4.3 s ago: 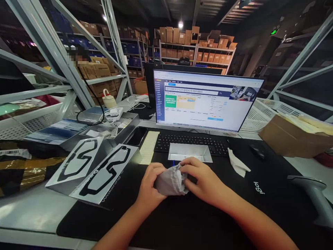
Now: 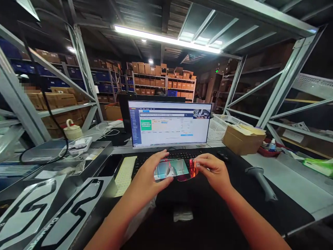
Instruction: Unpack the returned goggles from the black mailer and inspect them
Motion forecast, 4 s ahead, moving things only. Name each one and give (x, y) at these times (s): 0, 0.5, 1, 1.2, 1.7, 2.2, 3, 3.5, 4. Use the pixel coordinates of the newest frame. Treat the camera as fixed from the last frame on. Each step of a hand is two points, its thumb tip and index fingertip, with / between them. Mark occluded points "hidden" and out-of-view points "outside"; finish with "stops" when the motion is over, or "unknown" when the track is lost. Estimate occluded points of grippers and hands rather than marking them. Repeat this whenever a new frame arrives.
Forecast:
red mirrored sports goggles: (176, 169) (177, 171) (159, 161) (153, 156) (157, 158) (162, 160) (174, 165) (177, 163) (177, 162)
white cleaning cloth: hidden hidden (208, 167) (210, 168) (209, 168) (201, 160) (173, 174) (176, 170) (181, 165)
left hand: (169, 175)/(168, 154) (172, 170)/(174, 163) (160, 160)/(159, 156) (155, 157)/(151, 155) (157, 158)/(155, 155) (158, 163)/(160, 152) (173, 173)/(173, 157) (172, 174)/(174, 157) (172, 173)/(177, 156)
right hand: (196, 164)/(192, 162) (195, 166)/(191, 162) (208, 166)/(208, 167) (209, 167)/(212, 166) (211, 169)/(216, 170) (206, 151)/(208, 158) (175, 167)/(190, 175) (177, 163)/(191, 172) (182, 155)/(195, 165)

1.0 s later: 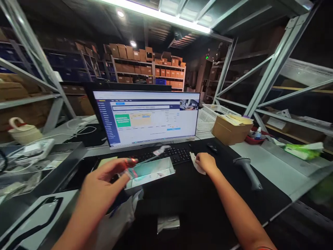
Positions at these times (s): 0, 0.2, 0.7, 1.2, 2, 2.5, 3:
red mirrored sports goggles: (133, 170) (126, 164) (132, 166) (136, 170) (152, 176) (155, 172) (156, 170)
white cleaning cloth: (197, 163) (199, 164) (198, 165) (188, 161) (150, 188) (152, 183) (160, 174)
left hand: (133, 170)/(133, 164) (127, 165)/(123, 163) (131, 166)/(129, 161) (131, 173)/(134, 159) (152, 184)/(149, 166) (150, 185)/(152, 165) (151, 183)/(156, 163)
right hand: (197, 163)/(197, 163) (199, 163)/(201, 161) (201, 165)/(205, 166) (193, 151)/(196, 156) (153, 179)/(173, 185) (154, 174)/(174, 181) (161, 163)/(179, 171)

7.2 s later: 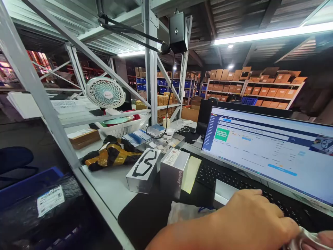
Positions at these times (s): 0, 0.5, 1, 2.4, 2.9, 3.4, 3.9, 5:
red mirrored sports goggles: hidden (287, 232) (288, 240) (289, 225) (295, 228) (288, 214) (308, 212) (307, 216)
white cleaning cloth: hidden hidden outside (317, 235) (299, 230) (290, 232) (313, 219) (330, 222)
left hand: (283, 236)/(281, 233) (280, 226)/(282, 223) (271, 220)/(279, 219) (270, 205)/(278, 203) (279, 210)/(294, 200) (288, 225)/(285, 214) (284, 219)/(301, 223) (275, 210)/(289, 214)

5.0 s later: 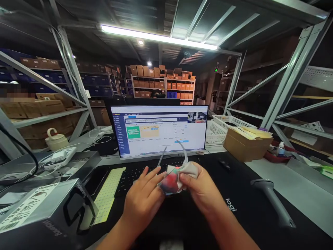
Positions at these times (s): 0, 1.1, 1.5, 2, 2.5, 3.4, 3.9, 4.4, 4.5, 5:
grey drawstring pouch: outside outside outside outside outside outside outside (147, 243) (150, 239) (147, 243)
red mirrored sports goggles: (172, 181) (166, 195) (148, 177) (155, 172) (171, 191) (189, 179) (196, 177) (207, 178) (211, 185) outside
white cleaning cloth: (186, 172) (198, 192) (211, 178) (207, 196) stops
left hand: (162, 188)/(167, 185) (156, 196)/(159, 197) (151, 185)/(149, 183) (148, 173)/(151, 173) (159, 181)/(171, 195) (156, 204)/(153, 198) (123, 234)/(121, 249) (146, 243)/outside (154, 249)/(152, 249) outside
right hand: (181, 180)/(184, 176) (193, 197)/(193, 180) (214, 171)/(212, 160) (163, 192)/(155, 187) (185, 187)/(180, 185) (205, 189)/(202, 186) (207, 188)/(206, 184) (219, 190)/(218, 188) (226, 199)/(224, 196) outside

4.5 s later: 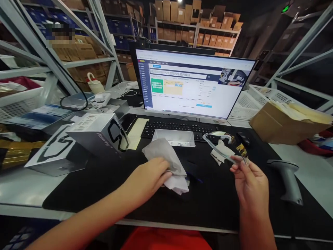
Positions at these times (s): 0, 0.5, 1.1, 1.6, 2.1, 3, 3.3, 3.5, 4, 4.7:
grey drawstring pouch: (166, 163) (164, 164) (160, 166) (160, 167) (153, 168) (152, 176) (152, 172) (153, 172) (148, 172) (135, 179)
red mirrored sports goggles: (227, 147) (219, 213) (198, 203) (199, 205) (188, 200) (172, 214) (172, 216) (173, 215) (179, 195) (148, 203)
left hand: (168, 171)/(167, 171) (167, 182)/(170, 182) (168, 183)/(170, 187) (166, 190)/(162, 195) (161, 194)/(162, 205) (160, 183)/(156, 184) (163, 182)/(168, 185) (175, 190)/(173, 196) (143, 194)/(145, 200) (129, 209)/(134, 220)
right hand: (240, 160)/(237, 158) (251, 229)/(238, 229) (222, 234)/(215, 227) (218, 240)/(212, 230) (207, 228)/(199, 221) (199, 225)/(182, 220) (198, 225)/(180, 218) (197, 224)/(181, 216) (192, 211)/(184, 207) (160, 218)/(150, 213)

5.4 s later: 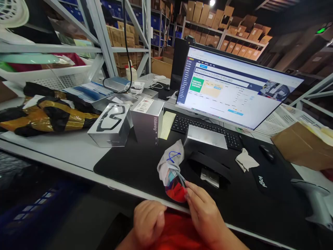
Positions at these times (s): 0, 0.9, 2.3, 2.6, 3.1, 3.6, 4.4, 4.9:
grey drawstring pouch: (171, 163) (181, 158) (172, 165) (172, 169) (176, 174) (182, 172) (197, 165) (206, 169)
left hand: (155, 208)/(164, 210) (189, 176)/(188, 181) (164, 193)/(166, 204) (170, 204)/(171, 214) (168, 159)/(170, 159) (184, 184)/(187, 178) (204, 189)/(199, 199) (196, 198)/(192, 201)
right hand: (190, 196)/(182, 189) (192, 196)/(182, 185) (185, 187)/(180, 185) (179, 186)/(175, 185) (191, 190)/(185, 193) (194, 191)/(185, 186) (212, 175)/(211, 182) (239, 160)/(232, 159)

